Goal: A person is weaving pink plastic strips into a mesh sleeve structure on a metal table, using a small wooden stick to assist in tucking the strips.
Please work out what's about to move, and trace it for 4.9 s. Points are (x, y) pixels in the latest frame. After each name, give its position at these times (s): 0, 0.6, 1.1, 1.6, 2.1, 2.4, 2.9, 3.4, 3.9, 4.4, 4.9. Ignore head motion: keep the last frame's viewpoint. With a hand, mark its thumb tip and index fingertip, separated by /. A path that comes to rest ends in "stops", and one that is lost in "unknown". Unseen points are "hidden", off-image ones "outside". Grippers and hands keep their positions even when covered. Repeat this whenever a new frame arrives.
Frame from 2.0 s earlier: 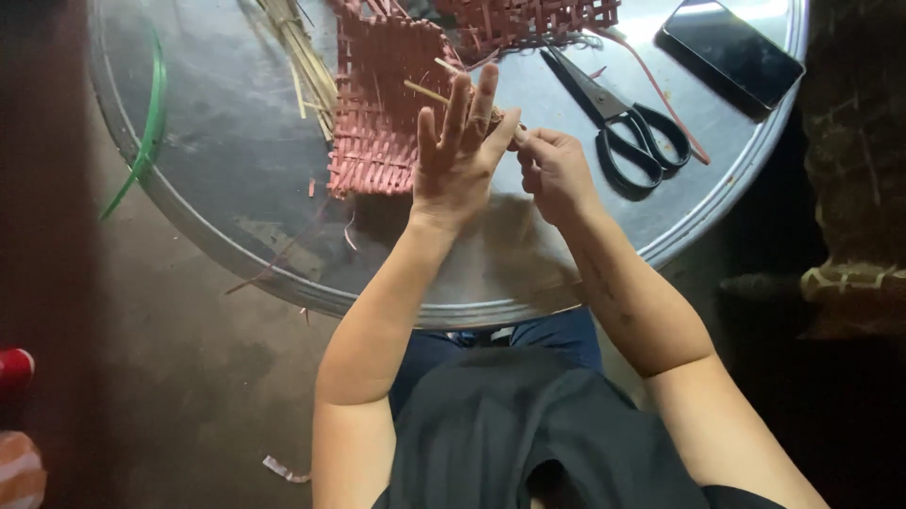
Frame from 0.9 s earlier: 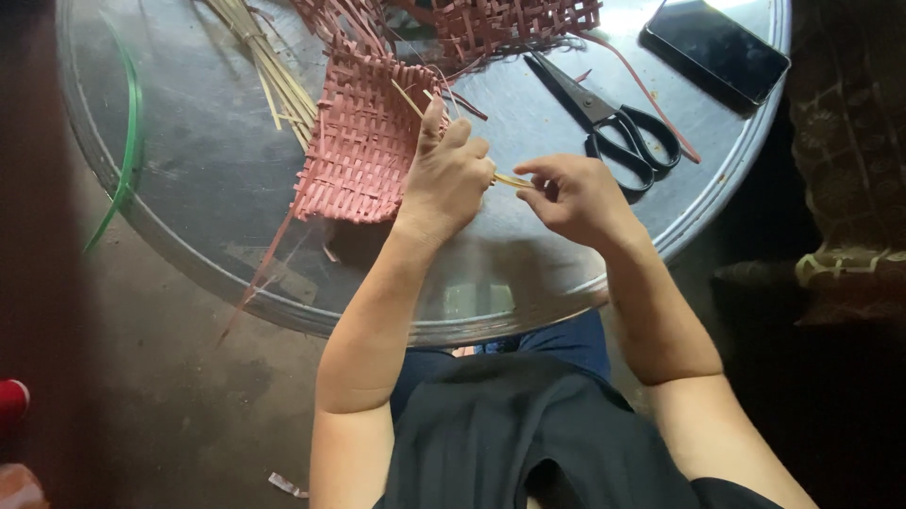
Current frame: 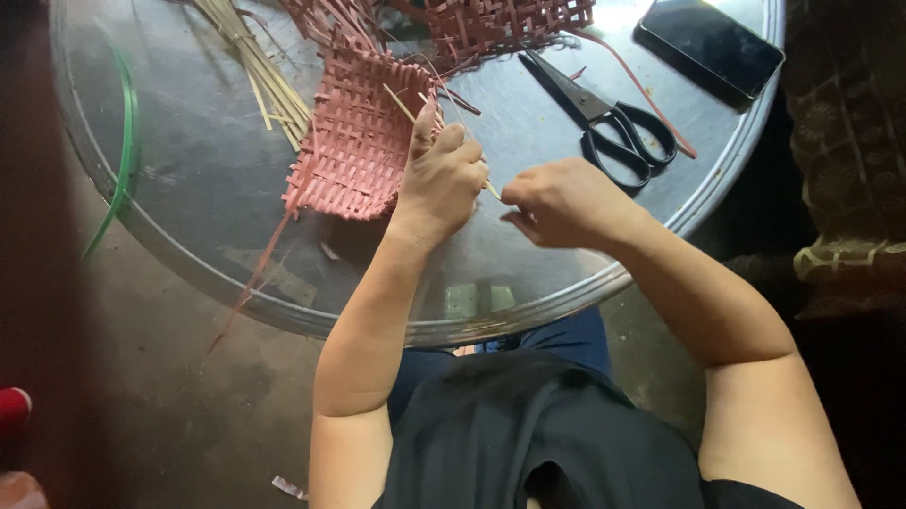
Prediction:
pink woven mesh sleeve: (360, 136) (363, 138) (364, 139) (365, 138) (362, 138) (363, 140) (363, 139) (363, 142) (362, 139) (374, 125) (383, 125)
thin pale wooden strip: (495, 192) (502, 185) (497, 157) (490, 193) (498, 180) (488, 194) (499, 172) (497, 195) (505, 181) (510, 170) (495, 172)
left hand: (480, 172)/(474, 177) (481, 178)/(476, 182) (479, 176)/(478, 180) (481, 176)/(478, 180) (476, 175)/(475, 179) (481, 174)/(479, 181) (479, 175)/(479, 181) (480, 183)/(487, 169) (469, 194)/(476, 156) (470, 173)/(468, 175) (489, 170)/(477, 178)
right hand: (511, 209)/(515, 203) (522, 186)/(525, 192) (506, 145)/(508, 140) (501, 218)/(504, 211) (510, 177)/(514, 179) (497, 211)/(501, 209) (505, 173)/(522, 180) (513, 209)/(518, 208) (518, 193)/(529, 198) (528, 163)/(529, 186) (494, 198)/(513, 197)

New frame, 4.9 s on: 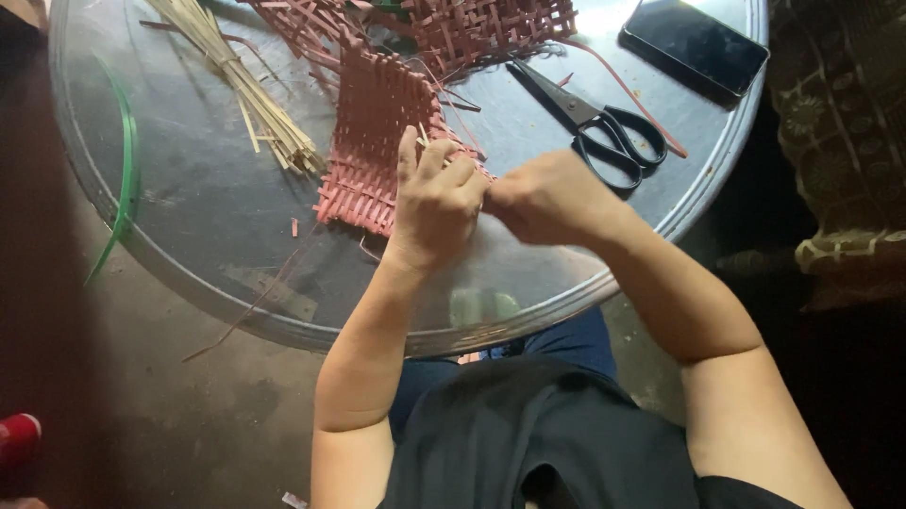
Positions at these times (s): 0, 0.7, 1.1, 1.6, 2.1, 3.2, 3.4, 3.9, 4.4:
pink woven mesh sleeve: (375, 139) (372, 137) (370, 137) (381, 128) (365, 143) (369, 153) (359, 149) (389, 151) (395, 153)
thin pale wooden strip: (487, 180) (501, 176) (502, 179) (505, 172) (491, 201) (492, 199) (492, 198) (497, 189) (508, 174)
left hand: (481, 177)/(470, 186) (473, 182)/(466, 185) (473, 171)/(465, 181) (474, 169)/(473, 175) (474, 168)/(476, 171) (441, 137)/(388, 114) (465, 142)/(432, 151) (486, 138)/(498, 148) (476, 135)/(483, 146)
right hand: (488, 205)/(506, 203) (507, 158)/(514, 171) (509, 185)/(520, 196) (505, 182)/(503, 204) (484, 204)/(485, 200) (487, 188)/(495, 201) (483, 186)/(490, 193) (488, 182)/(493, 189) (492, 189)/(498, 179)

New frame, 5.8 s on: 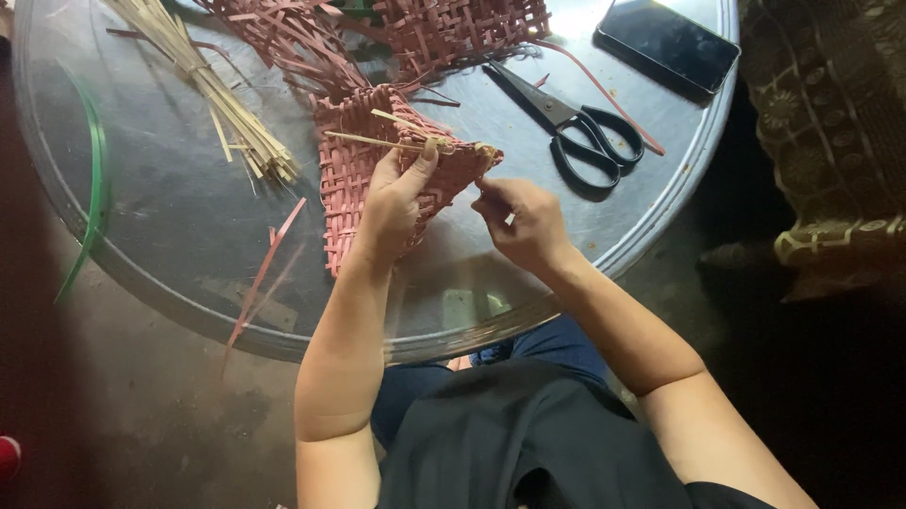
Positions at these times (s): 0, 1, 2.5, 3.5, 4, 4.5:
pink woven mesh sleeve: (374, 163) (381, 170) (387, 173) stops
thin pale wooden strip: (483, 167) (508, 155) (510, 152) (510, 178) (494, 183) (503, 180)
left hand: (443, 140)/(452, 135) (446, 142)/(462, 143) (474, 155)/(490, 149) (449, 151)/(467, 154) (450, 153)/(467, 152) (469, 161)/(484, 153)
right hand: (477, 199)/(476, 184) (502, 182)/(508, 173) (503, 175)/(505, 177) (494, 189)/(496, 195) (498, 199)/(501, 196) (513, 179)/(519, 179)

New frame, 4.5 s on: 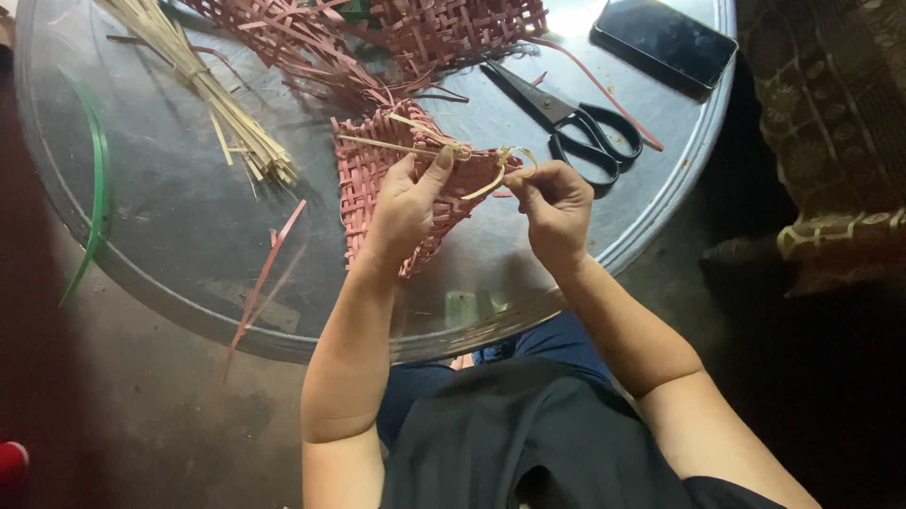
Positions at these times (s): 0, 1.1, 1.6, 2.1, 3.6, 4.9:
thin pale wooden strip: (498, 177) (492, 183) (495, 185) (492, 186) (493, 191) (495, 200)
left hand: (463, 157)/(478, 150) (467, 163)/(478, 167) (473, 167)/(489, 169) (468, 159)/(473, 169) (461, 164)/(470, 165) (465, 165)/(477, 163)

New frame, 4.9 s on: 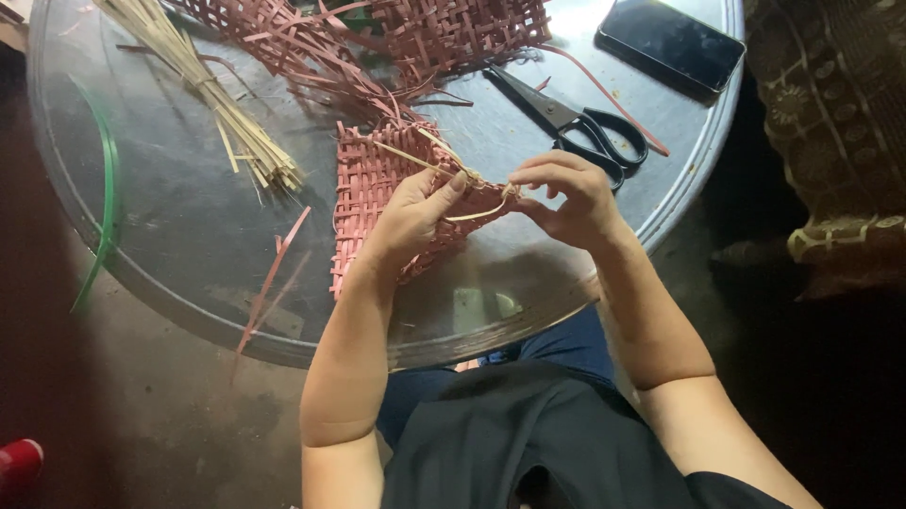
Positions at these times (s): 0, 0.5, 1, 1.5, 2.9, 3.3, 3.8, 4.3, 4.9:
pink woven mesh sleeve: (385, 187) (383, 184) (389, 185) (394, 183) (419, 175) (412, 179) (405, 182) (400, 173) (397, 163)
thin pale wooden strip: (500, 208) (497, 212) (502, 214) (495, 217) (555, 158) (559, 160) (561, 162) (571, 168) (539, 224)
left hand: (469, 173)/(481, 171) (456, 174)/(469, 170) (466, 178)/(474, 178) (465, 175)/(480, 173) (459, 178)/(488, 186) (462, 226)/(484, 196) (498, 221)/(498, 222) (452, 245)/(473, 202) (493, 202)/(483, 210)
right hand: (507, 201)/(507, 180) (520, 207)/(521, 199) (516, 204)/(522, 198) (510, 201)/(517, 194) (540, 161)/(534, 173) (548, 162)/(543, 172) (551, 172)/(546, 180) (546, 181)/(545, 183) (508, 218)/(514, 219)

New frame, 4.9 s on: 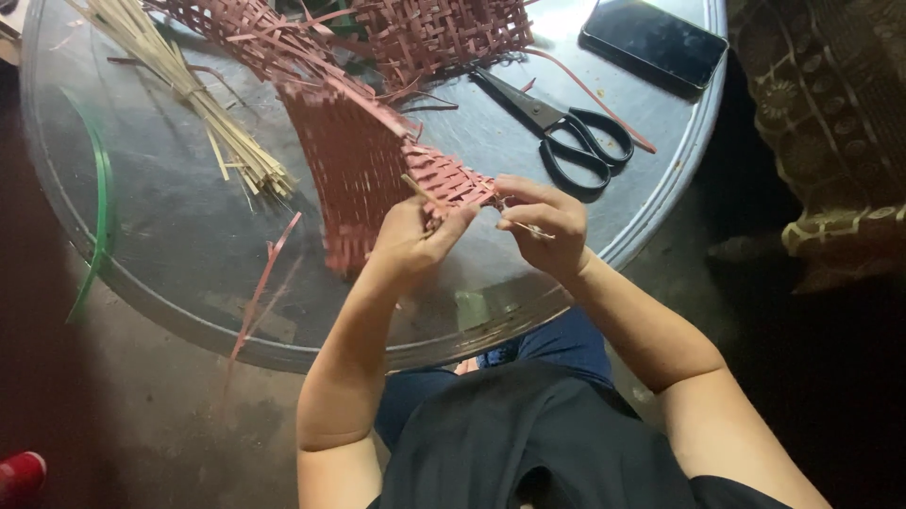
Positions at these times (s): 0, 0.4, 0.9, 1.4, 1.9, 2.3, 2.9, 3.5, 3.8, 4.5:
pink woven mesh sleeve: (379, 167) (386, 127) (358, 134) (372, 130) (385, 129) (387, 129) (388, 126) (381, 139) (377, 141) (370, 136)
thin pale wooden strip: (521, 223) (519, 198) (498, 210) (496, 211) (504, 202) (503, 198) (505, 198) (514, 201) (508, 202) (503, 197)
left hand: (475, 203)/(466, 211) (455, 222)/(453, 189) (451, 229)/(446, 220) (456, 230)/(449, 205) (459, 229)/(459, 204) (457, 227)/(461, 209) (453, 228)/(456, 214) (464, 236)/(465, 214) (468, 237)/(461, 214) (455, 231)/(452, 199)
right hand: (491, 219)/(497, 219) (521, 199)/(511, 201) (527, 212)/(522, 204) (508, 199)/(508, 208) (504, 198)/(508, 204) (505, 195)/(509, 205) (504, 193)/(510, 202) (508, 197)/(538, 189) (510, 199)/(537, 198) (509, 198)/(513, 207)

